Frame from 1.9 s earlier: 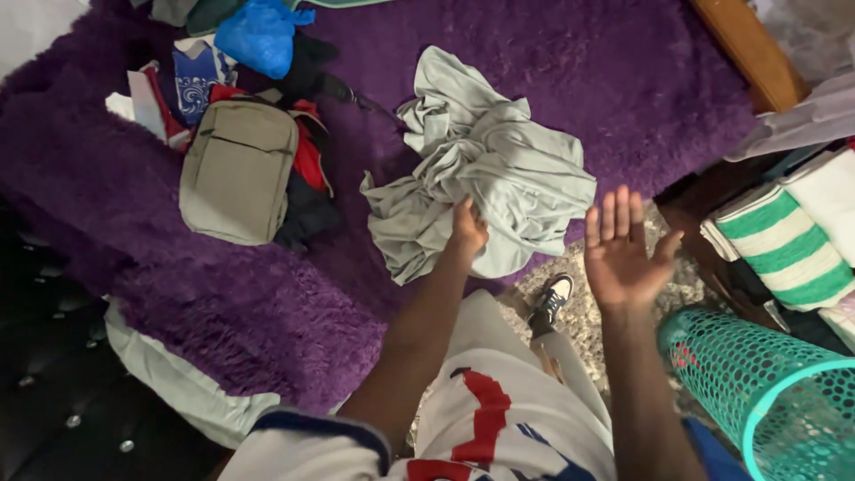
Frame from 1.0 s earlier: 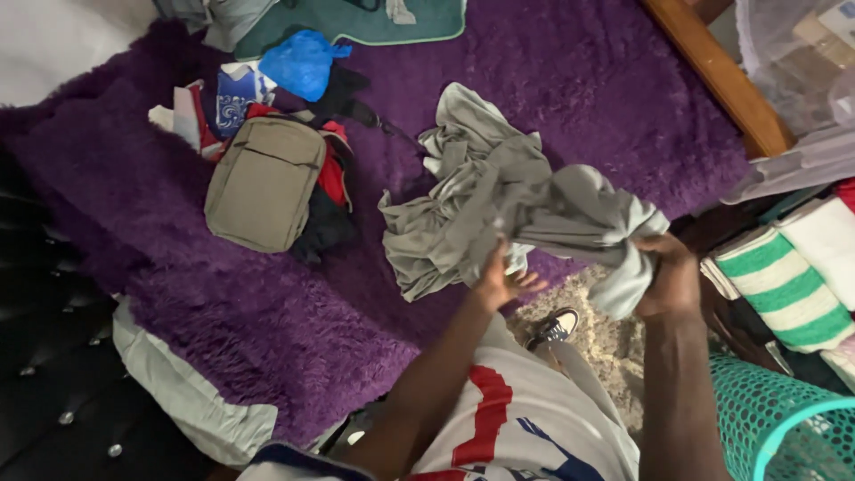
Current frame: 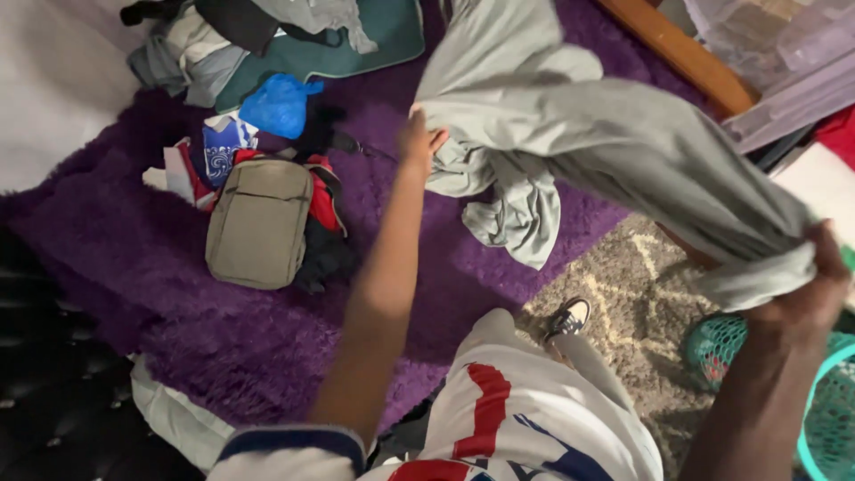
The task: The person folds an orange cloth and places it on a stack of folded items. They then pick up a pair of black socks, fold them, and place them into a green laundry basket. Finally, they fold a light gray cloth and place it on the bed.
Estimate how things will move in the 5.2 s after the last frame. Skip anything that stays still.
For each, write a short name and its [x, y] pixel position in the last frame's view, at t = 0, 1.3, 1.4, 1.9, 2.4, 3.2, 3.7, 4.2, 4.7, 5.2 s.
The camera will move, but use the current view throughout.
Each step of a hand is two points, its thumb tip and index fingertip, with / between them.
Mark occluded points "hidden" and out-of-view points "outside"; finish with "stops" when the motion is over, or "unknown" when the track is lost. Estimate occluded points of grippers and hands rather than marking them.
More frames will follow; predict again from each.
light gray cloth: [554, 127] [517, 129] [515, 129] [506, 140] [491, 133] [495, 126] [498, 130] [497, 126] [493, 122] [484, 119]
left hand: [420, 104]/[425, 109] [583, 246]/[581, 227] [562, 250]/[562, 229] [451, 205]/[435, 166] [535, 248]/[544, 230] [519, 187]/[516, 152] [543, 183]/[533, 168] [516, 180]/[512, 169] [501, 171]/[488, 160] [479, 186]/[474, 176]
right hand: [823, 220]/[776, 192] [611, 199]/[601, 190] [608, 191]/[596, 186] [646, 141]/[628, 125] [568, 184]/[548, 183] [544, 162]/[543, 128] [550, 174]/[547, 163] [541, 198]/[544, 183] [528, 179]/[535, 167] [515, 192]/[517, 192]

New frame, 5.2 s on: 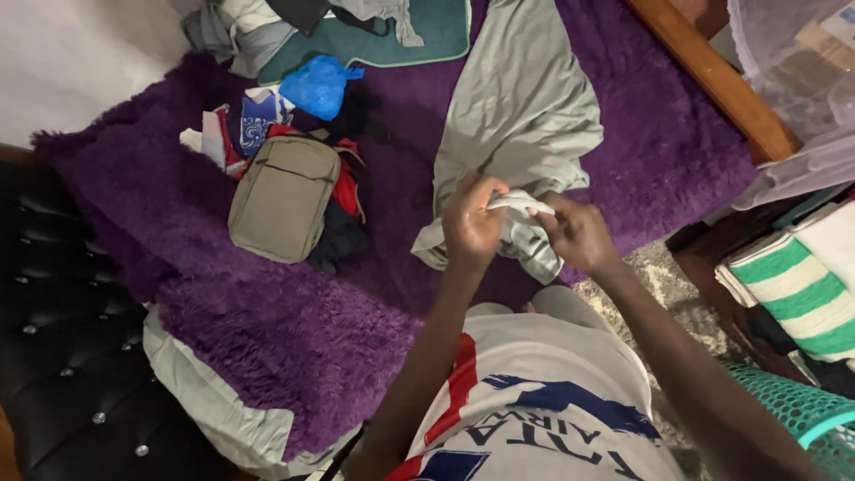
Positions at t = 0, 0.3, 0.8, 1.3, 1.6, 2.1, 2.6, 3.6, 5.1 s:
light gray cloth: [518, 140] [524, 152] [516, 164] [522, 171] [524, 153] [547, 149] [544, 171] [551, 163] [572, 163]
left hand: [503, 201]/[500, 191] [480, 196]/[470, 188] [420, 193]/[411, 189] [516, 211]/[492, 156] [552, 214]/[552, 183] [547, 228]/[554, 208] [593, 261]/[564, 253] [563, 216]/[559, 196] [670, 272]/[665, 259]
right hand: [534, 214]/[536, 215] [560, 205]/[554, 199] [600, 210]/[593, 207] [577, 190]/[555, 167] [584, 213]/[570, 190] [605, 233]/[604, 207] [651, 242]/[640, 218] [717, 254]/[719, 235] outside/[838, 331]

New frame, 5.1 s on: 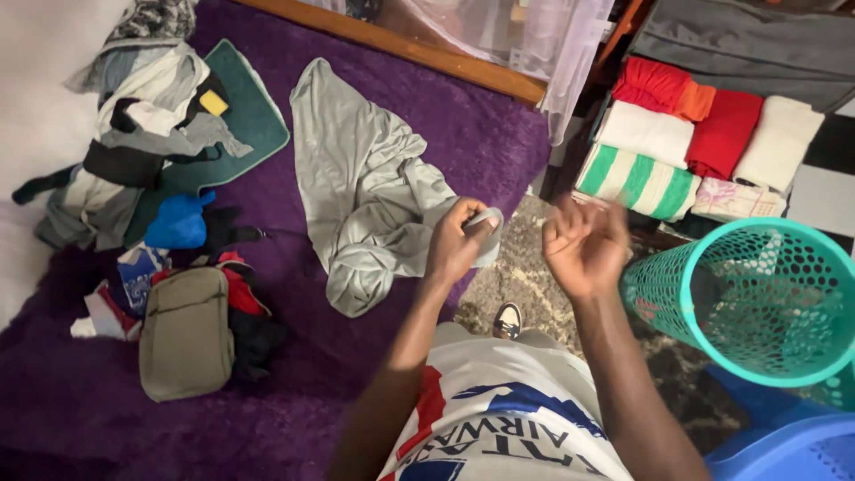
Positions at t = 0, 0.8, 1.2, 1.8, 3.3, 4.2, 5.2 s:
light gray cloth: [374, 187] [388, 185] [403, 184] [401, 183] [396, 192] [394, 193] [385, 191]
left hand: [494, 222]/[487, 215] [510, 229]/[508, 217] [522, 238]/[529, 227] [520, 240]/[513, 231] [358, 190]/[348, 180] [351, 223]/[344, 209] [521, 224]/[510, 215]
right hand: [631, 200]/[595, 199] [564, 207]/[560, 225] [524, 245]/[527, 229] [535, 232]/[534, 217] [572, 206]/[567, 195] [570, 182]/[570, 167] [537, 200]/[531, 184]

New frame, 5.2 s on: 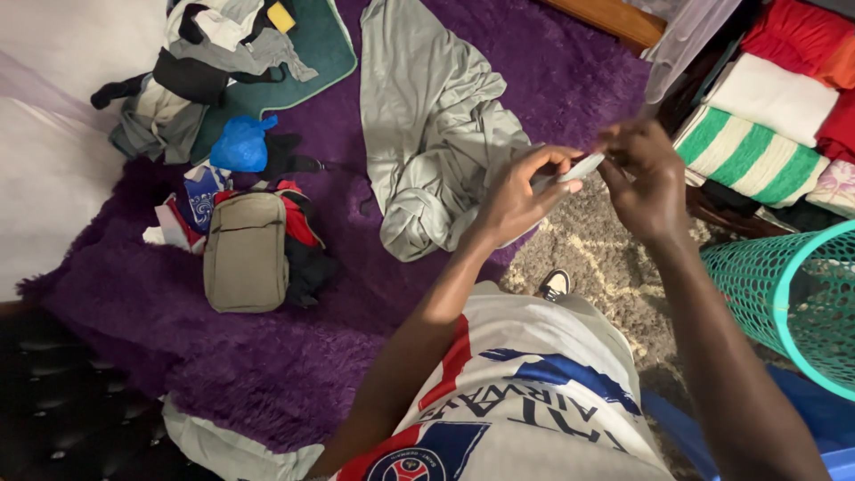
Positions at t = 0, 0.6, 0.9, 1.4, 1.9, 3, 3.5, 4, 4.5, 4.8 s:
light gray cloth: [434, 134] [435, 137] [438, 140] [427, 139] [432, 139] [430, 141] [432, 141] [432, 138] [433, 141] [446, 155]
left hand: [577, 187]/[566, 177] [538, 181]/[541, 156] [530, 183]/[526, 166] [555, 183]/[546, 151] [538, 201]/[540, 188] [528, 206]/[529, 193] [501, 186]/[509, 175] [533, 181]/[544, 170] [527, 225]/[510, 212] [481, 264]/[480, 243]
right hand: [600, 163]/[597, 144] [595, 171]/[591, 163] [608, 170]/[601, 159] [563, 167]/[555, 161] [632, 135]/[619, 140] [620, 152]/[609, 143] [635, 165]/[627, 140] [554, 176]/[549, 167] [599, 132]/[595, 130] [670, 101]/[671, 102]

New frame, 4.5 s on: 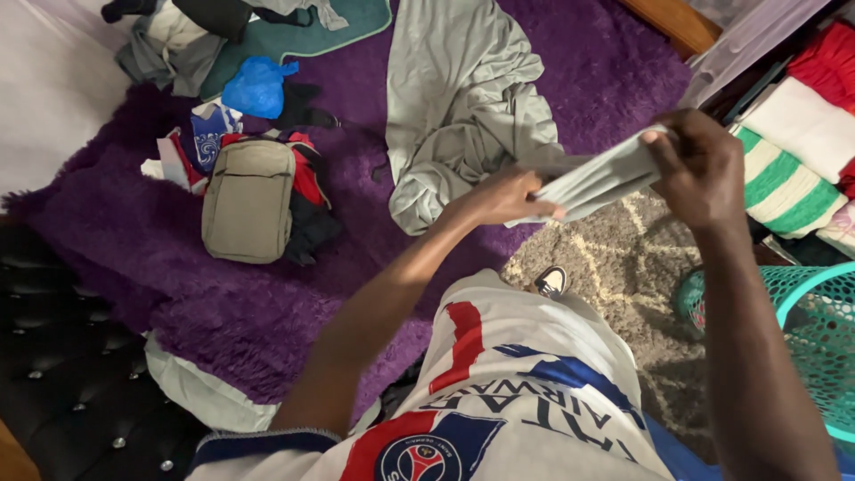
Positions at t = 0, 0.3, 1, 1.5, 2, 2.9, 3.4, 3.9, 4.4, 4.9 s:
light gray cloth: [474, 120] [483, 137] [532, 105] [506, 136] [498, 135] [488, 92] stops
left hand: [554, 222]/[536, 206] [497, 254]/[498, 233] [425, 96]/[429, 71] [438, 172]/[434, 157] [428, 138]/[426, 120] [513, 137]/[500, 133] [522, 141]/[519, 132] [536, 156]/[531, 144] [522, 149]/[518, 144] [521, 154]/[529, 150]
right hand: [654, 137]/[650, 134] [732, 117]/[733, 118] [802, 108]/[789, 117] [759, 170]/[760, 162] [741, 199]/[744, 197] [532, 154]/[539, 150] [545, 141]/[546, 135] [561, 142]/[565, 141] [563, 149]/[566, 151] [573, 147]/[569, 148]

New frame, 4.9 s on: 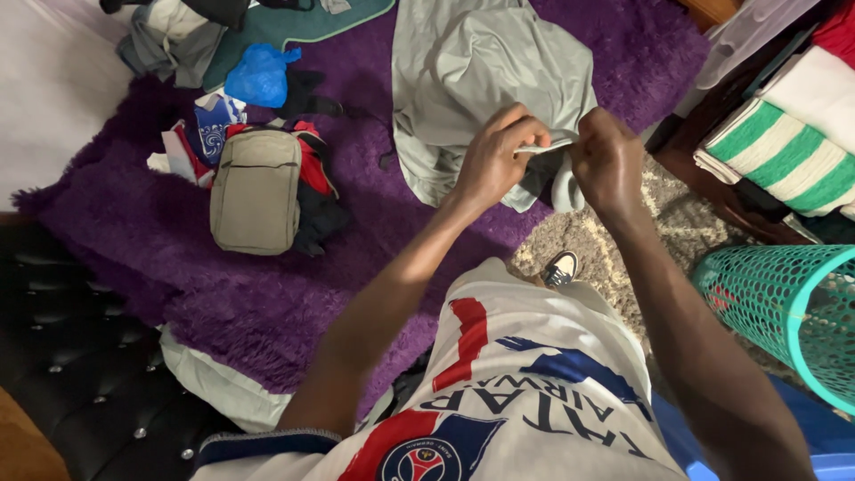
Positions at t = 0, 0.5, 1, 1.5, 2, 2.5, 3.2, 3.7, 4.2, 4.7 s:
light gray cloth: [492, 83] [498, 88] [496, 90] [499, 88] [495, 93] [494, 96] [496, 98] [496, 93] [500, 97] [494, 101]
left hand: [530, 146]/[538, 143] [495, 146]/[497, 147] [514, 147]/[513, 144] [533, 145]/[528, 141] [559, 182]/[540, 169] [543, 174]/[540, 168] [471, 158]/[474, 150] [507, 149]/[508, 148] [527, 163]/[528, 158] [535, 212]/[532, 200]
right hand: [585, 137]/[581, 139] [590, 152]/[583, 157] [607, 158]/[616, 154] [556, 158]/[557, 149] [582, 154]/[583, 153] [591, 159]/[590, 153] [630, 163]/[617, 159] [589, 187]/[600, 164] [566, 174]/[564, 165] [625, 149]/[615, 150]

